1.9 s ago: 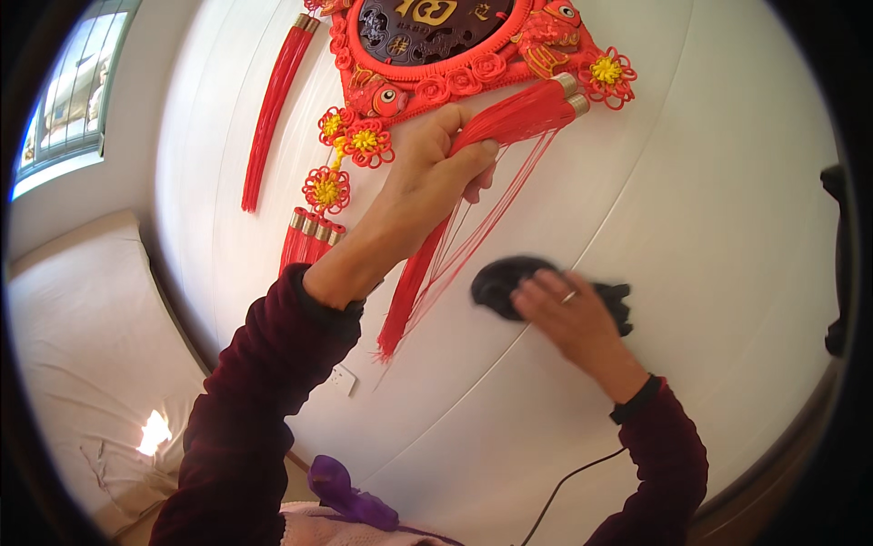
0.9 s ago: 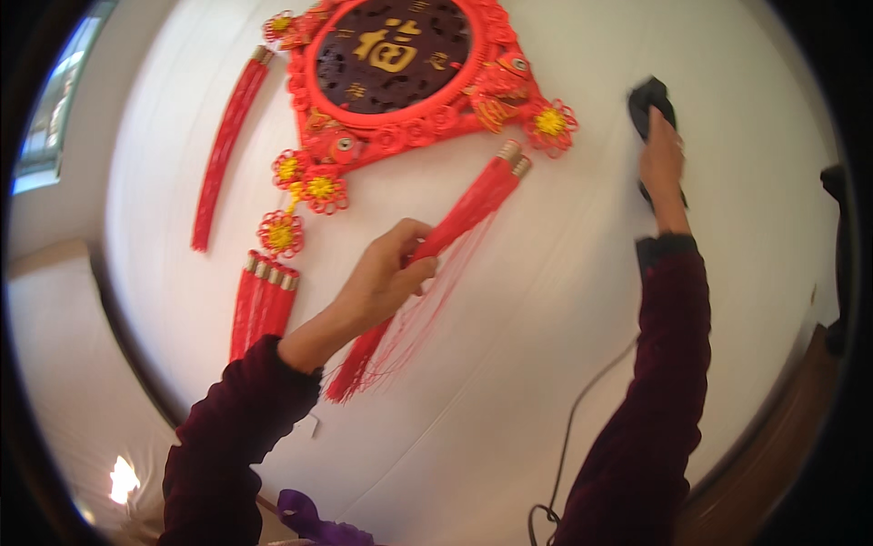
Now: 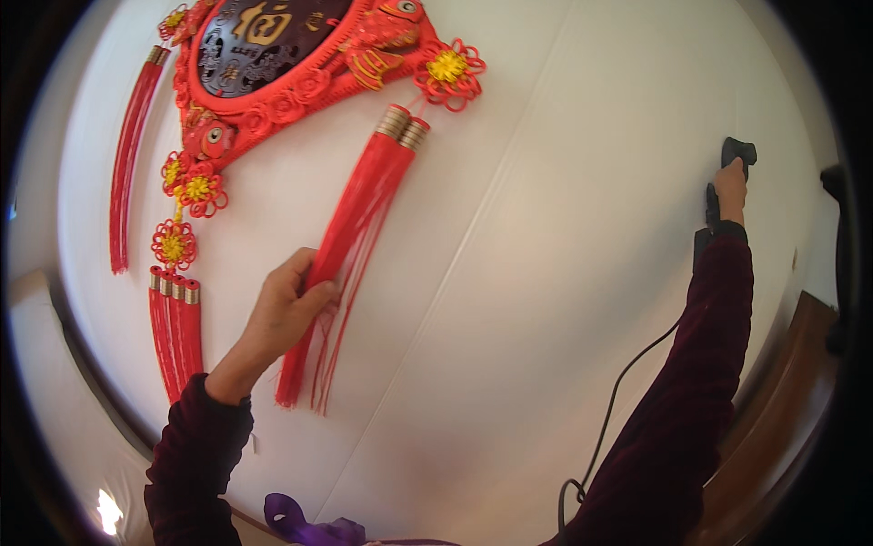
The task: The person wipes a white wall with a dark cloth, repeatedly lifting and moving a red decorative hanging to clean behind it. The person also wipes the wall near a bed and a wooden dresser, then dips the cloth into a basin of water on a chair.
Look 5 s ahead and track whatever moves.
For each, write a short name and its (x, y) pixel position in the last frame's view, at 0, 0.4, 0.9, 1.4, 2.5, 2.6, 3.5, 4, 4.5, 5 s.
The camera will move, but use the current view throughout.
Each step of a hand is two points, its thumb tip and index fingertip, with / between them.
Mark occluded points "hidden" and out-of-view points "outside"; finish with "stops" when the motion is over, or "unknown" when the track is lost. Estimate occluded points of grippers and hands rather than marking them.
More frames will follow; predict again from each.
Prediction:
dark gray cloth: (734, 156) (659, 158) (730, 323) (572, 409) (545, 531) (542, 533) (624, 481) (589, 523) (696, 458) (704, 469)
red decorative hanging with tassels: (252, 123) (271, 152) (323, 241) (274, 312) (511, 429) stops
left hand: (332, 284)/(336, 271) (312, 279)/(317, 262) (292, 268)/(297, 257) (270, 253)/(264, 232) (454, 459)/(461, 435) (477, 465)/(491, 444) (529, 471)/(549, 449) (535, 470)/(539, 438) (548, 471)/(557, 441) (568, 461)/(577, 425)
right hand: (726, 164)/(734, 151) (677, 188)/(676, 150) (717, 331)/(733, 321) (552, 436)/(569, 416) (548, 528)/(556, 528) (550, 530)/(556, 526) (612, 487)/(629, 482) (597, 519)/(603, 523) (692, 461)/(699, 460) (704, 467)/(703, 474)

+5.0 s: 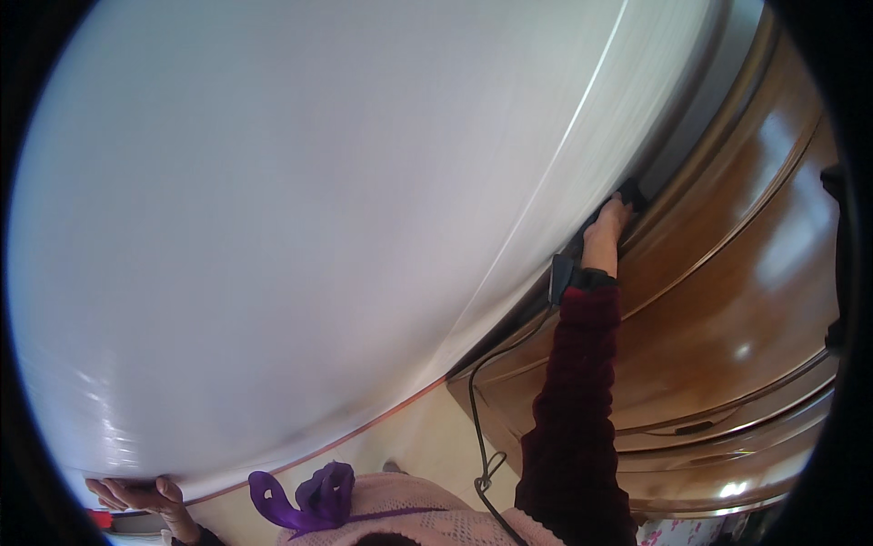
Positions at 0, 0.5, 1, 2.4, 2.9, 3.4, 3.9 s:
dark gray cloth: (623, 195) (700, 42) (665, 146) (635, 217) (622, 202) (494, 335) (536, 386)
left hand: (158, 480)/(97, 470) (153, 431)/(93, 413) (176, 421)/(114, 395) (171, 425)/(117, 378) (169, 447)/(112, 404) (439, 374)/(412, 318) (501, 404)/(501, 387)
right hand: (620, 194)/(626, 201) (694, 38)/(704, 47) (661, 133)/(656, 135) (671, 203)/(646, 170) (663, 196)/(631, 158) (538, 313)/(473, 298) (570, 346)/(534, 312)

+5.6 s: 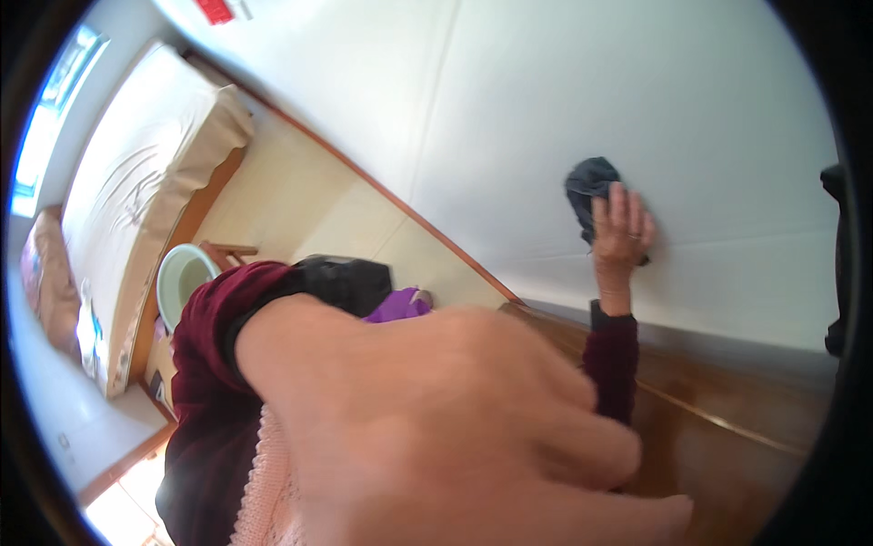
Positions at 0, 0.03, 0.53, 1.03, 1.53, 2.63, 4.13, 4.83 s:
dark gray cloth: (593, 191) (600, 188) (588, 56) (488, 138) (448, 82) (417, 170) (382, 157) (363, 124)
left hand: (591, 502)/(642, 513) (596, 504)/(646, 514) (481, 459)/(558, 483) (308, 268)/(321, 255) (300, 275)/(308, 267) (287, 304)/(294, 299) (341, 330)/(342, 325) (323, 320)/(325, 314)
right hand: (609, 212)/(606, 193) (617, 207)/(615, 188) (613, 97)/(603, 55) (510, 144)/(496, 124) (472, 88)/(449, 71) (423, 173)/(414, 166) (378, 152)/(381, 150) (366, 123)/(361, 119)

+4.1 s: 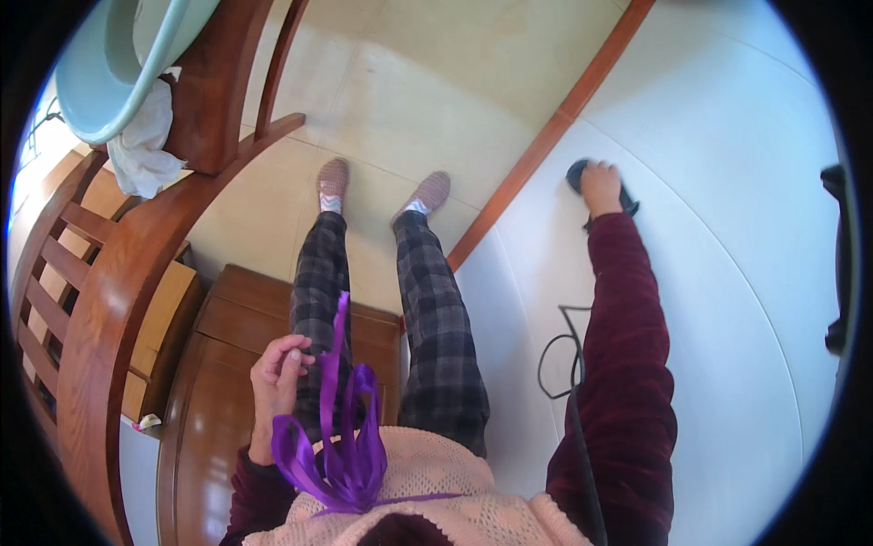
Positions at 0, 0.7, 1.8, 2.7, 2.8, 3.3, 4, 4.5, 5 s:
dark gray cloth: (584, 177) (646, 179) (532, 310) (693, 238) (704, 238) (738, 191) (779, 174) (779, 165) (797, 230)
left hand: (295, 351)/(302, 338) (293, 359)/(301, 344) (290, 524)/(291, 509) unknown
right hand: (592, 173)/(594, 172) (649, 189)/(654, 175) (534, 307)/(536, 298) (706, 254)/(711, 227) (716, 255)/(722, 225) (748, 214)/(756, 177) (780, 211)/(789, 167) (775, 204)/(788, 171) (786, 272)/(802, 240)

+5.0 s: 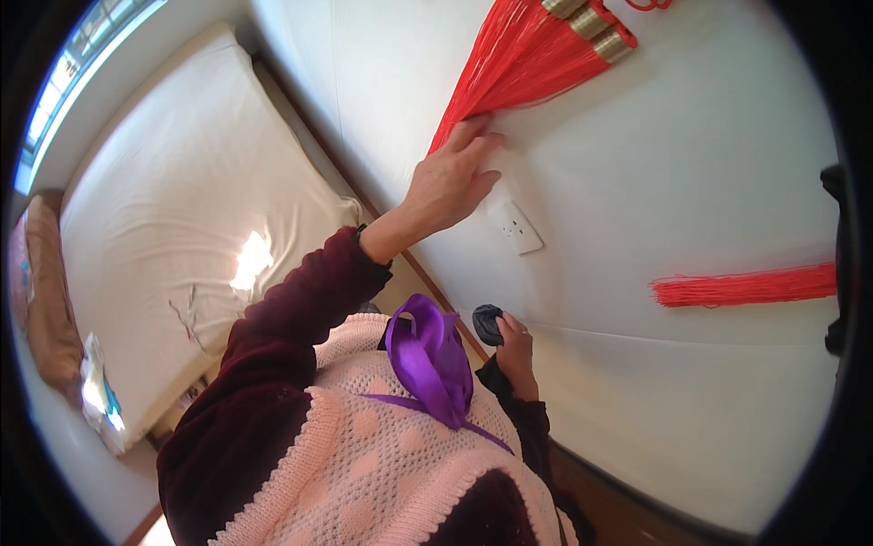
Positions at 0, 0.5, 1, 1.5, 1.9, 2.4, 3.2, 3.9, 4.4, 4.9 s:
dark gray cloth: (488, 329) (466, 311) (458, 326) (465, 325) (467, 324) (470, 321) (511, 281) (517, 287) (516, 289) (555, 257)
red decorative hanging with tassels: (559, 41) (533, 16) (558, 21) (559, 29) (559, 25) outside (561, 19) (554, 9) outside outside
left hand: (491, 178)/(499, 143) (476, 139)/(473, 86) (502, 175)/(504, 164) (548, 136)/(552, 103) (559, 158)/(561, 144) (521, 151)/(540, 143) (538, 114)/(534, 97) (533, 109)/(540, 92) (550, 121)/(556, 129) (494, 107)/(490, 108)
right hand: (503, 340)/(498, 318) (476, 328)/(482, 296) (463, 342)/(474, 314) (466, 340)/(482, 315) (466, 336)/(486, 314) (470, 342)/(491, 308) (512, 305)/(535, 264) (513, 310)/(538, 272) (512, 313)/(535, 275) (555, 289)/(585, 242)

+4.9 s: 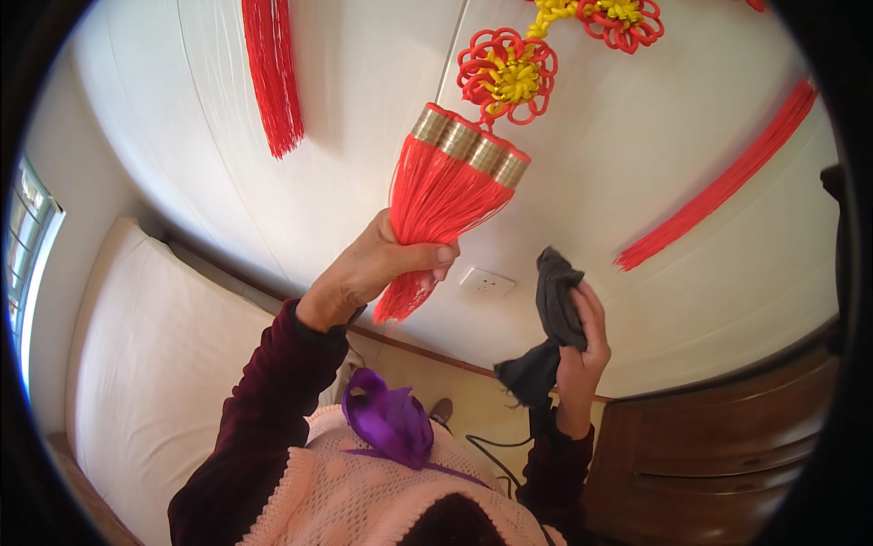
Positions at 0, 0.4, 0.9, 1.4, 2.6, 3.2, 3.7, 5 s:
dark gray cloth: (555, 314) (614, 191) (470, 121) (575, 93) (454, 72) (582, 122) (508, 246) (582, 94)
red decorative hanging with tassels: (471, 145) (469, 155) (499, 121) (501, 81) (515, 100) (490, 141) (501, 106) (530, 60)
left hand: (453, 253)/(448, 253) (431, 265)/(427, 260) (424, 286)/(428, 264) (405, 291)/(418, 246) (422, 314)/(437, 269) (415, 281)/(419, 258) (409, 265)/(415, 246) (422, 366)/(452, 334)
right hand: (568, 335)/(571, 289) (622, 223)/(642, 173) (491, 182)/(486, 152) (589, 122)/(589, 89) (483, 114)/(476, 79) (601, 138)/(593, 105) (454, 241)/(434, 224) (573, 36)/(578, 15)

